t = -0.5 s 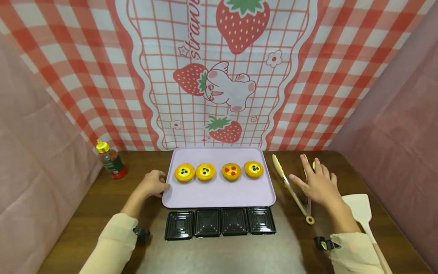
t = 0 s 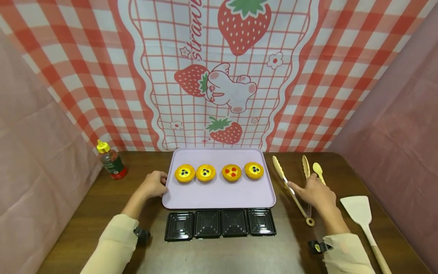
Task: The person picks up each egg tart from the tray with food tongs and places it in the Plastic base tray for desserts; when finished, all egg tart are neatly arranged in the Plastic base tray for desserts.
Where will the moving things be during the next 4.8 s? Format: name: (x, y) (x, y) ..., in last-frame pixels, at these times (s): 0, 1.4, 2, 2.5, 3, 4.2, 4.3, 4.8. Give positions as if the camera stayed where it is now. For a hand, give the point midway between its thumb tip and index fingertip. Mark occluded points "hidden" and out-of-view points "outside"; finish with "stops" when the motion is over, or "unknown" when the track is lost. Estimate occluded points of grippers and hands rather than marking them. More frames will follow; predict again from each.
yellow-tipped food tongs: (297, 190) (298, 186) (303, 174) (309, 163) (287, 162) (277, 172) stops
right hand: (300, 182) (296, 186) (302, 171) (307, 163) (289, 169) (282, 179) stops

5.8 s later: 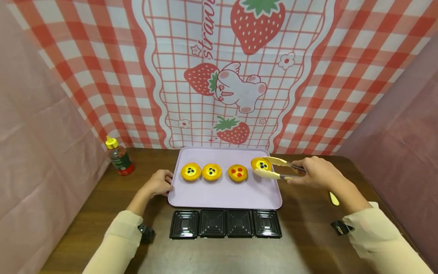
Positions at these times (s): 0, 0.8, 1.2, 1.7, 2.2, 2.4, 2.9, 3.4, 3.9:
yellow-tipped food tongs: (288, 171) (298, 183) (304, 197) (306, 213) (303, 221) stops
blueberry egg tart: (262, 166) (266, 176) (271, 190) (270, 208) (268, 217) stops
right hand: (289, 178) (300, 186) (306, 200) (308, 214) (304, 223) stops

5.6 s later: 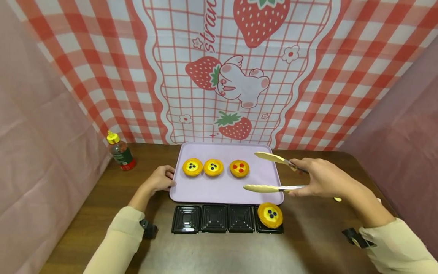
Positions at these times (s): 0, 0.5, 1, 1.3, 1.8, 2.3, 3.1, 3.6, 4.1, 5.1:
yellow-tipped food tongs: (287, 176) (275, 167) (266, 168) (264, 168) (262, 169) (263, 169) (270, 165) (276, 171) (279, 186) (273, 212)
strawberry egg tart: (240, 168) (240, 168) (240, 168) (240, 168) (239, 168) (239, 168) (243, 161) (245, 167) (246, 184) (242, 213)
right hand: (287, 180) (275, 170) (267, 171) (265, 170) (264, 171) (265, 171) (271, 168) (278, 174) (281, 189) (276, 213)

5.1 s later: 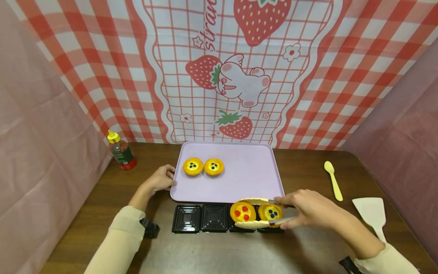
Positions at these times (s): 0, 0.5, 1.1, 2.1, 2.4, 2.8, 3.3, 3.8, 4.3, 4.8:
yellow-tipped food tongs: (274, 212) (273, 212) (274, 213) (286, 192) (286, 183) (268, 167) (242, 161) (238, 164) stops
right hand: (277, 213) (275, 214) (275, 213) (288, 193) (286, 184) (266, 168) (243, 162) (238, 167) stops

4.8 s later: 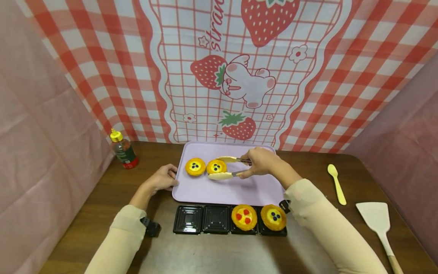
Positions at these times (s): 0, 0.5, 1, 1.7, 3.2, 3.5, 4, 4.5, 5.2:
yellow-tipped food tongs: (240, 167) (239, 167) (243, 167) (251, 166) (248, 196) (245, 204) (242, 207) (241, 206) (246, 207)
blueberry egg tart: (217, 168) (217, 168) (220, 168) (226, 167) (217, 202) (216, 211) (216, 216) stops
right hand: (240, 170) (240, 170) (243, 170) (251, 168) (248, 197) (246, 205) stops

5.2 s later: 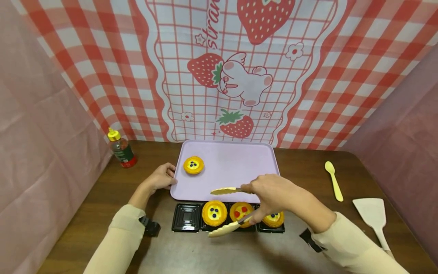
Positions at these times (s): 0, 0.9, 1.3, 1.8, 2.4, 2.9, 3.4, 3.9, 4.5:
yellow-tipped food tongs: (244, 205) (243, 187) (234, 165) (222, 159) (218, 164) (215, 164) (215, 164) (218, 163) (225, 162)
right hand: (243, 206) (242, 188) (234, 167) (223, 161) (218, 166) (216, 166) (216, 167) (219, 165) (225, 165)

